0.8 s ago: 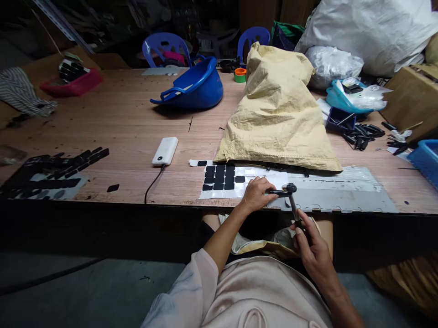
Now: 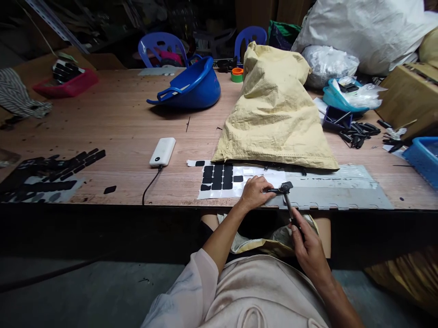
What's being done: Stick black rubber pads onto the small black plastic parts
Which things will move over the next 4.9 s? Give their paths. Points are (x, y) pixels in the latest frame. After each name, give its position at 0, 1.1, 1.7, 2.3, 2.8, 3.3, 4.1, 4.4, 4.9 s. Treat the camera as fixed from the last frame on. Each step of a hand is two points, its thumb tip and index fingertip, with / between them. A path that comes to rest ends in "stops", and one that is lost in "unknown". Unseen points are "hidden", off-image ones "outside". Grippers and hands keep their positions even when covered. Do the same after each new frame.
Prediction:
small mallet with black handle: (289, 210) (325, 206) (325, 203) (325, 202) (327, 204) (294, 208) (285, 212) (291, 209) (326, 202)
small black plastic part: (273, 190) (277, 204) hidden hidden hidden hidden hidden hidden hidden
small black plastic part: hidden hidden hidden (258, 184) (270, 190) stops
left hand: (273, 194)/(273, 190) (276, 207)/(276, 205) (269, 167)/(267, 165) (256, 189)/(258, 186) (272, 195)/(271, 189) stops
right hand: (293, 226)/(291, 207) (317, 211)/(328, 200) (317, 211)/(327, 199) (317, 212)/(327, 199) (316, 213)/(328, 202) (294, 226)/(294, 207) (288, 226)/(286, 209) (292, 226)/(291, 209) (317, 216)/(326, 202)

